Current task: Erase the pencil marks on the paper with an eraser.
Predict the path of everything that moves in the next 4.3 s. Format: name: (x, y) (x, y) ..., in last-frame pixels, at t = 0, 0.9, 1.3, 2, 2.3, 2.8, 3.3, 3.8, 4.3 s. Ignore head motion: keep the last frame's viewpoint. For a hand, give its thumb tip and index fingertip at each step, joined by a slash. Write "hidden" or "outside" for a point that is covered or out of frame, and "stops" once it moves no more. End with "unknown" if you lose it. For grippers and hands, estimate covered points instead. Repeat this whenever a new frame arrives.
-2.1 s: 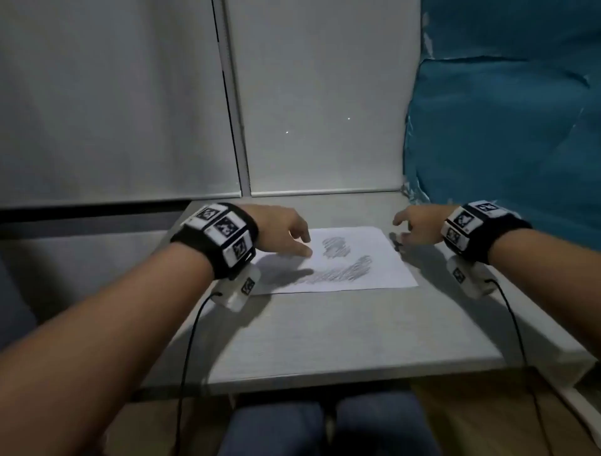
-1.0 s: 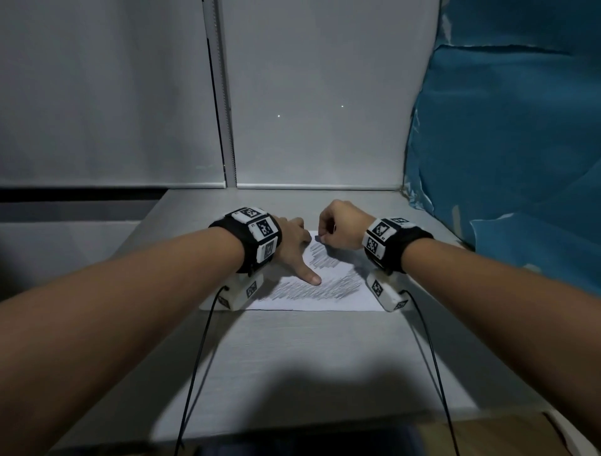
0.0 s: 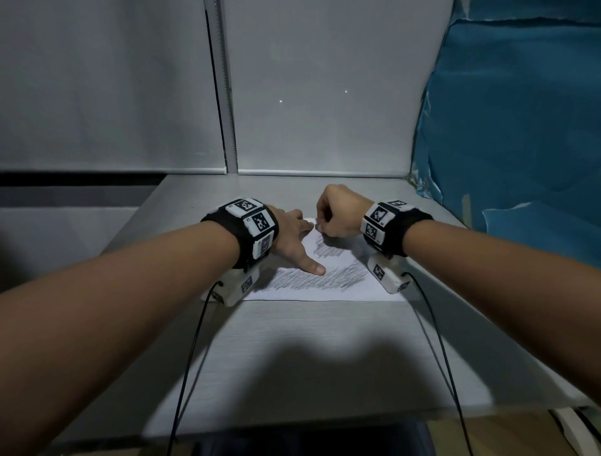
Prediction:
white paper sheet with pencil marks: (308, 260) (304, 262) (304, 262) (304, 262) (306, 261) (304, 262) (293, 266) (283, 269) (284, 269)
small dark eraser: (318, 228) (313, 252) (315, 251) (317, 250) (318, 250) (316, 250) (326, 239) (318, 231) (317, 232)
left hand: (325, 272)/(313, 225) (327, 276)/(318, 233) (323, 278)/(314, 241) (324, 279)/(316, 239) (325, 278)/(318, 229) (323, 279)/(316, 229) (322, 269)/(312, 229) (322, 270)/(316, 226) (322, 270)/(314, 222)
right hand: (321, 227)/(325, 230) (318, 247)/(323, 250) (316, 251)/(319, 255) (319, 251)/(322, 258) (322, 242)/(326, 247) (320, 245)/(325, 249) (325, 236)/(331, 236) (321, 228)/(325, 231) (318, 229)/(323, 233)

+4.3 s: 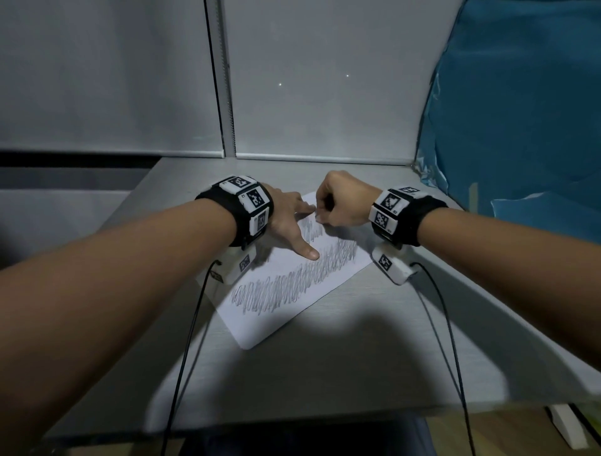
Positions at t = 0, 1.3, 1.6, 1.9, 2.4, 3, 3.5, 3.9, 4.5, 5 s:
white paper sheet with pencil marks: (284, 258) (284, 260) (284, 259) (284, 260) (285, 259) (295, 265) stops
small dark eraser: (318, 220) (304, 228) (311, 214) (303, 221) (311, 214) (306, 228) (303, 228) (300, 227) (306, 218) (310, 217)
left hand: (324, 260)/(316, 209) (318, 258)/(308, 212) (323, 259)/(312, 209) (321, 259)/(309, 213) (321, 258)/(311, 207) (308, 260)/(302, 211) (307, 258)/(301, 209) (305, 258)/(301, 208) (305, 256)/(305, 202) (307, 259)/(306, 206)
right hand: (320, 217)/(325, 221) (311, 224)/(314, 226) (313, 212)/(318, 214) (309, 219)/(313, 222) (314, 212)/(320, 214) (307, 227)/(311, 228) (309, 223)/(311, 226) (306, 222)/(308, 225) (308, 217)/(314, 219) (313, 216)/(317, 219)

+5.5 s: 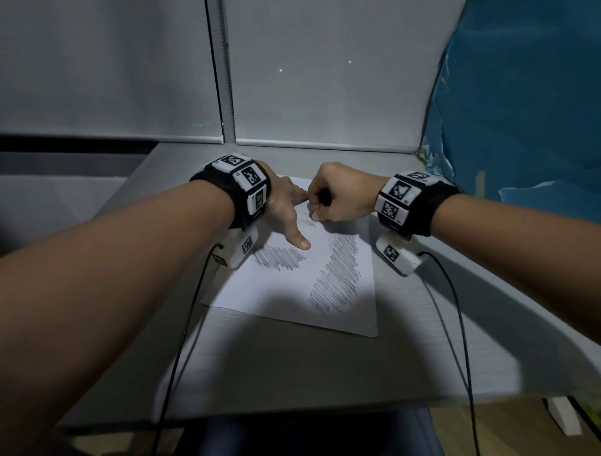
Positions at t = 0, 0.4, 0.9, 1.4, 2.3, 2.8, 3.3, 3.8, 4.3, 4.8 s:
white paper sheet with pencil marks: (296, 253) (296, 253) (296, 253) (297, 253) (296, 253) (288, 248) (284, 244) stops
small dark eraser: (312, 216) (311, 223) (312, 226) (306, 213) (305, 206) (337, 211) (302, 210) (298, 210) (304, 204) (305, 214)
left hand: (309, 246)/(307, 192) (308, 245)/(308, 194) (309, 244)/(310, 192) (309, 244)/(306, 194) (306, 243)/(303, 190) (310, 232)/(311, 199) (307, 249)/(295, 203) (301, 248)/(295, 203) (304, 254)/(297, 202) (304, 256)/(296, 204)
right hand: (316, 214)/(319, 215) (316, 221)/(319, 222) (315, 225)/(319, 224) (309, 211)/(313, 212) (306, 205)/(311, 205) (338, 207)/(345, 207) (304, 209)/(306, 207) (301, 208)/(304, 208) (305, 203)/(310, 204) (307, 213)/(311, 213)

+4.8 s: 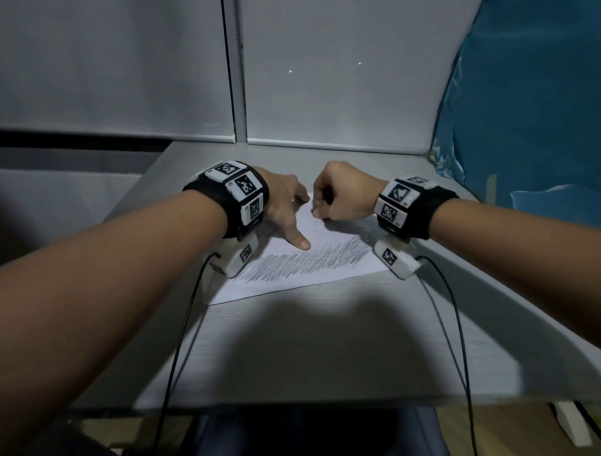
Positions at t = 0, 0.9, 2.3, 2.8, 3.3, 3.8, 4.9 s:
white paper sheet with pencil marks: (294, 243) (304, 234) (308, 235) (307, 235) (305, 216) stops
small dark eraser: (315, 213) (319, 210) (333, 204) (323, 213) (337, 207) (327, 200) (324, 219)
left hand: (314, 254)/(306, 203) (325, 250)/(314, 201) (318, 250)/(325, 196) (315, 248)/(322, 196) (306, 221)/(321, 196) (323, 249)/(317, 198) (318, 248)/(315, 192)
right hand: (317, 212)/(321, 213) (321, 209)/(327, 208) (335, 201)/(339, 206) (329, 206)/(333, 212) (340, 205)/(346, 206) (327, 200)/(335, 201) (325, 216)/(332, 218)

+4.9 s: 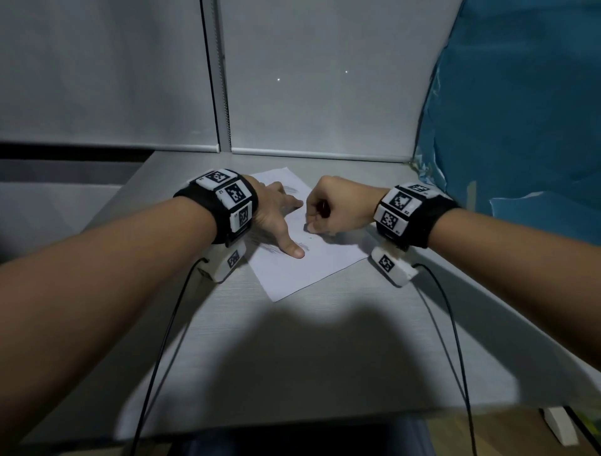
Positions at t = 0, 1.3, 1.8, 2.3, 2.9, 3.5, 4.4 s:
white paper sheet with pencil marks: (287, 228) (276, 259) stops
small dark eraser: (308, 228) (281, 210) (276, 222) (280, 215) (286, 213) (289, 219) (296, 211)
left hand: (302, 259)/(299, 202) (290, 244)/(278, 199) (286, 244)/(280, 204) (287, 244)/(281, 199) (286, 244)/(284, 198) stops
right hand: (309, 226)/(316, 227) (282, 205)/(287, 209) (281, 217)/(287, 219) (285, 211)/(290, 214) (290, 210)/(295, 213) (293, 214)/(300, 216) (299, 209)/(304, 212)

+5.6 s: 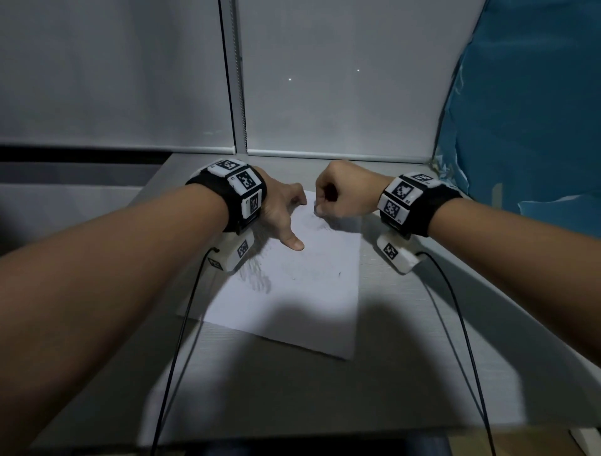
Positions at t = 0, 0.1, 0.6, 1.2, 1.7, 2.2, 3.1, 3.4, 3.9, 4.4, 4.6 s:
white paper sheet with pencil marks: (285, 261) (275, 257) (284, 221) (285, 221) (283, 222) (283, 222) (288, 221) stops
small dark eraser: (317, 212) (320, 205) (314, 216) (315, 211) (311, 214) (314, 226) (322, 224) (321, 229) (325, 224) (313, 240) (327, 218)
left hand: (297, 249)/(300, 202) (286, 247)/(308, 206) (313, 249)/(308, 203) (313, 247)/(310, 200) (313, 247)/(307, 202) (312, 249)/(307, 200) (313, 251)/(316, 204) (313, 251)/(314, 205) (314, 250)/(316, 204) (310, 247)/(312, 205) (315, 253)/(320, 205)
right hand: (320, 209)/(326, 210) (323, 206)/(328, 205) (315, 214)/(320, 215) (316, 209)/(321, 211) (312, 213)/(317, 215) (315, 221)/(321, 221) (323, 221)/(328, 222) (323, 224)/(328, 225) (327, 219)/(332, 221) (316, 233)/(322, 234) (327, 216)/(332, 218)

